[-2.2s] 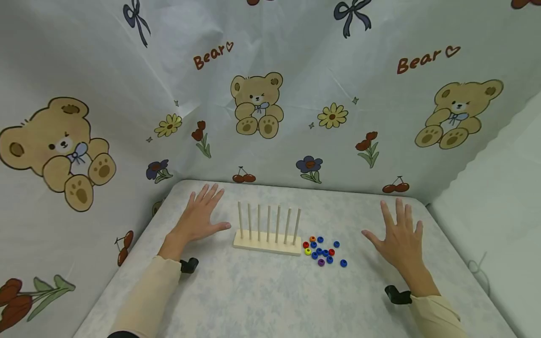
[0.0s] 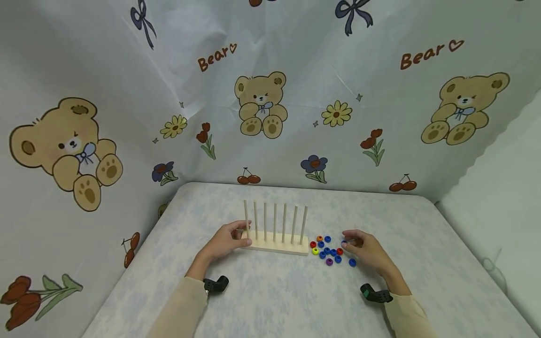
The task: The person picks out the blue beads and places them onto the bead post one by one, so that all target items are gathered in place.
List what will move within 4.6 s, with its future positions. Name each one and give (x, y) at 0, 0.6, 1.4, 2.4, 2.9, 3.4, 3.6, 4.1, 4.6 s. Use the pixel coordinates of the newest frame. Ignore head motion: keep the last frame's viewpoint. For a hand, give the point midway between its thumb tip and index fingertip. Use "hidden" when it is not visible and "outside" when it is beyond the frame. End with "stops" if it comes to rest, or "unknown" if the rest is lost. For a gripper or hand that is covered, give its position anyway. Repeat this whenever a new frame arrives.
blue bead: (344, 244) (345, 243) (345, 243) (341, 234) (340, 215) (328, 202) (326, 200) (317, 198) (309, 201)
right hand: (346, 240) (347, 244) (347, 246) (344, 238) (342, 217) (330, 204) (327, 202) (318, 199) (311, 203)

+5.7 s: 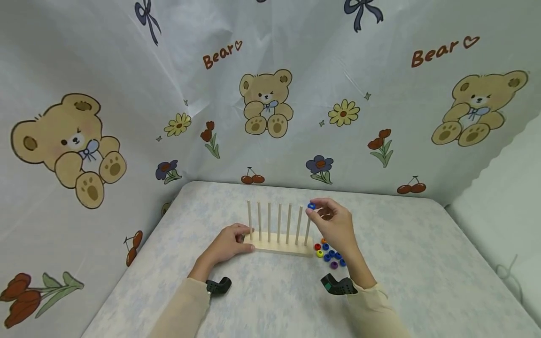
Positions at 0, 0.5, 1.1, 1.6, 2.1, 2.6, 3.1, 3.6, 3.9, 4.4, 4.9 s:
blue bead: (311, 206) (311, 207) (308, 227) (305, 243) stops
right hand: (311, 208) (312, 210) (311, 209) (314, 209) (324, 211) (343, 216) (354, 227) (361, 243) (359, 250) (355, 261) (358, 266)

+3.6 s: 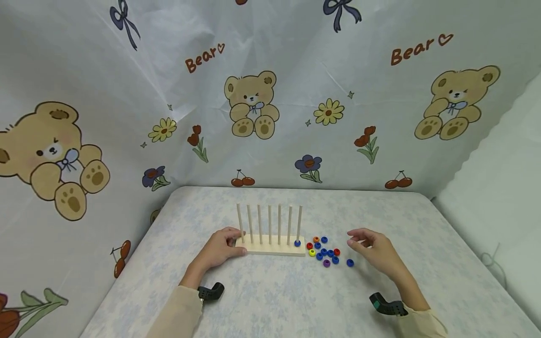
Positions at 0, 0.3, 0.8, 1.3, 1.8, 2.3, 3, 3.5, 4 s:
blue bead: (350, 263) (350, 263) (350, 263) (350, 261) (351, 262) (350, 262) (349, 260) (350, 250) (346, 231)
right hand: (352, 239) (350, 247) (347, 258) (349, 263) (351, 265) (350, 265) (350, 264) (352, 254) (347, 234)

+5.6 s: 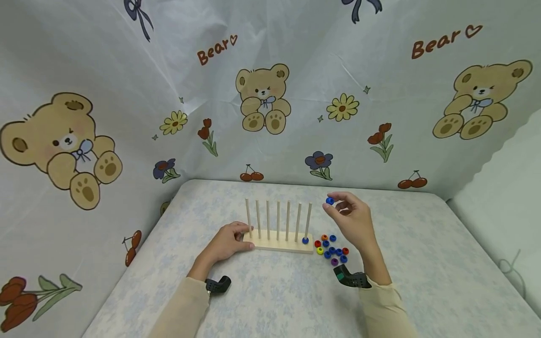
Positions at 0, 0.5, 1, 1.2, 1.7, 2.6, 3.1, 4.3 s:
blue bead: (330, 200) (320, 200) (311, 200) (311, 200) (312, 201) (310, 204) (310, 204) (306, 237)
right hand: (331, 202) (320, 201) (311, 201) (311, 202) (310, 203) (310, 204) (310, 206) (321, 202)

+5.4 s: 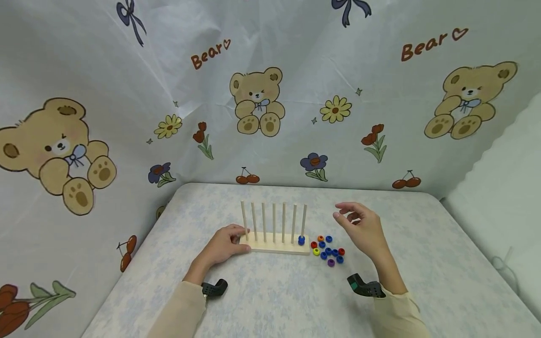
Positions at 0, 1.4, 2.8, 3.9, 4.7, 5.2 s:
right hand: (339, 211) (334, 232) (332, 238) stops

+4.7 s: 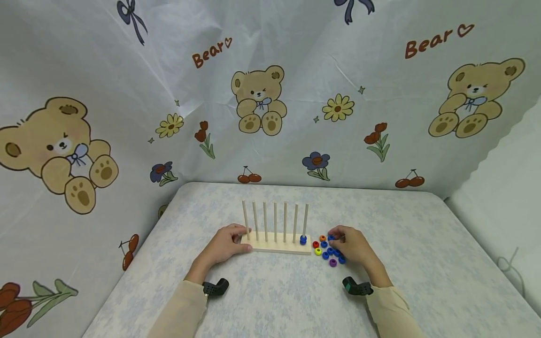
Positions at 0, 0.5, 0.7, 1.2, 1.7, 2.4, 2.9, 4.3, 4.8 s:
blue bead: (331, 238) (331, 237) (331, 236) (330, 228) (331, 219) (328, 209) (316, 203) (307, 202) (306, 204)
right hand: (333, 240) (333, 240) (333, 239) (333, 233) (332, 223) (330, 211) (317, 205) (309, 204) (308, 205)

